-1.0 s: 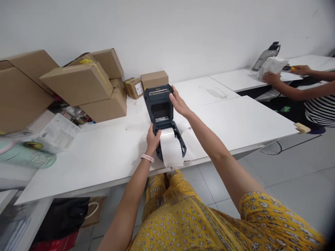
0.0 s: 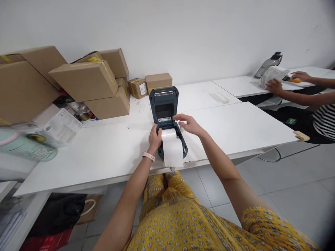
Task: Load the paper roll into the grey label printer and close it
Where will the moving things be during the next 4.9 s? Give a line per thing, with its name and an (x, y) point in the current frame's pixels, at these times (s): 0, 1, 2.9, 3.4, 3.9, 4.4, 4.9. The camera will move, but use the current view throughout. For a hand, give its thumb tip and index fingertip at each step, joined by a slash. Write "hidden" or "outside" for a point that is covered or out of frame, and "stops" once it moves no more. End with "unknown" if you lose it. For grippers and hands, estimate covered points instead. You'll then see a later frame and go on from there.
large white paper roll: (169, 135) (206, 137) hidden hidden hidden (188, 135) (188, 135)
small white paper roll: (192, 131) (191, 129) (192, 130) (178, 133) (170, 134) (169, 135) (171, 139)
right hand: (180, 124)/(173, 119) (203, 143)/(201, 126) (188, 129)/(182, 123) unknown

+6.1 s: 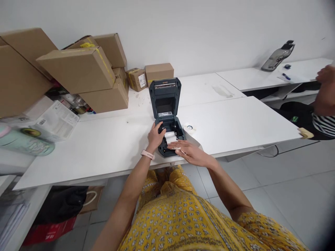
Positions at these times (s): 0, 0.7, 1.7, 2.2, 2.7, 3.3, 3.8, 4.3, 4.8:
grey label printer: (167, 119) (167, 119) (167, 119) (167, 119) (167, 119) (167, 119) (168, 123) (169, 134) (170, 134)
left hand: (164, 129)/(162, 122) (170, 138)/(160, 126) (164, 131)/(158, 118) (165, 131)/(162, 122) (164, 130)/(162, 122) (180, 155)/(176, 139) (179, 170)/(181, 155) (170, 163)/(172, 159) (166, 141)/(159, 132)
right hand: (175, 152)/(165, 149) (176, 164)/(166, 159) (179, 161)/(171, 159) (179, 162)/(171, 160) (177, 163)/(169, 160) (194, 123)/(185, 109) (178, 90)/(168, 91) (182, 145)/(175, 140) (180, 141)/(186, 130)

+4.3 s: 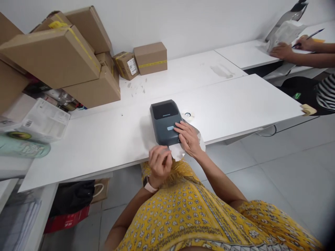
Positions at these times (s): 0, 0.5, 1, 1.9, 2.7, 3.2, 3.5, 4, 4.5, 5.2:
grey label printer: (166, 123) (168, 123) (168, 123) (166, 122) (167, 120) (163, 110) (162, 107) stops
small white paper roll: (167, 125) (167, 125) (167, 125) (167, 125) (167, 125) (167, 125) (167, 125) (167, 124) (232, 111) (183, 107)
left hand: (169, 153)/(171, 149) (163, 131)/(155, 123) (161, 148)/(161, 147) (174, 149)/(173, 161) (146, 128)/(143, 117) (161, 117)/(151, 109) (161, 116)/(149, 109) (155, 117)/(147, 108) stops
right hand: (180, 134)/(172, 129) (178, 130)/(183, 117) (179, 130)/(182, 117) (172, 132)/(169, 129) (181, 121)/(179, 101) (160, 65)/(160, 46) (165, 115)/(162, 117) (166, 126)/(159, 124) (238, 111)/(229, 103) (182, 114)/(182, 107)

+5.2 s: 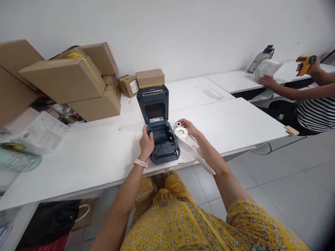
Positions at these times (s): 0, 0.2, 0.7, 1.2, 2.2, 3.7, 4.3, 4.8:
grey label printer: (158, 125) (158, 125) (158, 125) (158, 125) (158, 125) (158, 126) (156, 135) (162, 139)
large white paper roll: (181, 135) (181, 135) (184, 135) (158, 133) (157, 139) (158, 140) (158, 140) hidden
left hand: (151, 133)/(145, 125) (151, 133)/(146, 125) (151, 133)/(146, 124) (152, 133)/(146, 126) (152, 134)/(146, 126) (154, 135)/(153, 129) unknown
right hand: (177, 131)/(177, 124) (185, 126)/(181, 118) (185, 140)/(176, 131) (156, 125)/(145, 124) (159, 148)/(146, 125) (156, 86)/(156, 76) (172, 131)/(162, 125) (173, 146)/(177, 133)

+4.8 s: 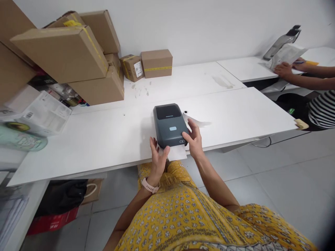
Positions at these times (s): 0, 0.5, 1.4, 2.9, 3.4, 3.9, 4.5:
left hand: (167, 145)/(151, 136) (164, 137)/(159, 131) (176, 149)/(176, 157) (158, 143)/(155, 137) (165, 144)/(156, 131) (168, 146)/(155, 133) (150, 119)/(150, 109)
right hand: (182, 132)/(187, 119) (182, 134)/(184, 124) (182, 134)/(185, 121) (166, 137)/(170, 135) (183, 139)/(182, 126) (185, 138)/(187, 128) (184, 111)/(191, 92)

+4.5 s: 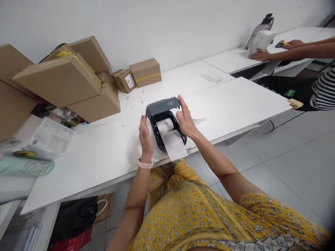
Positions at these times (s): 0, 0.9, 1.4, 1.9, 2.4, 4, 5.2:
grey label printer: (166, 123) (160, 115) stops
large white paper roll: (165, 126) (164, 126) (163, 126) (201, 104) (186, 114) (183, 114) (183, 114)
small white paper roll: (179, 114) (179, 114) (179, 114) (179, 114) (179, 114) (166, 120) (167, 131)
left hand: (146, 126)/(145, 116) (158, 134)/(150, 121) (158, 133)/(149, 121) (157, 134)/(149, 122) (157, 134)/(150, 121) (158, 133)/(151, 121) (164, 131)/(156, 122)
right hand: (175, 113)/(179, 95) (168, 131)/(158, 122) (169, 131)/(157, 122) (201, 110)/(197, 97) (186, 119)/(183, 108) (159, 129)/(158, 124) (166, 134)/(165, 133)

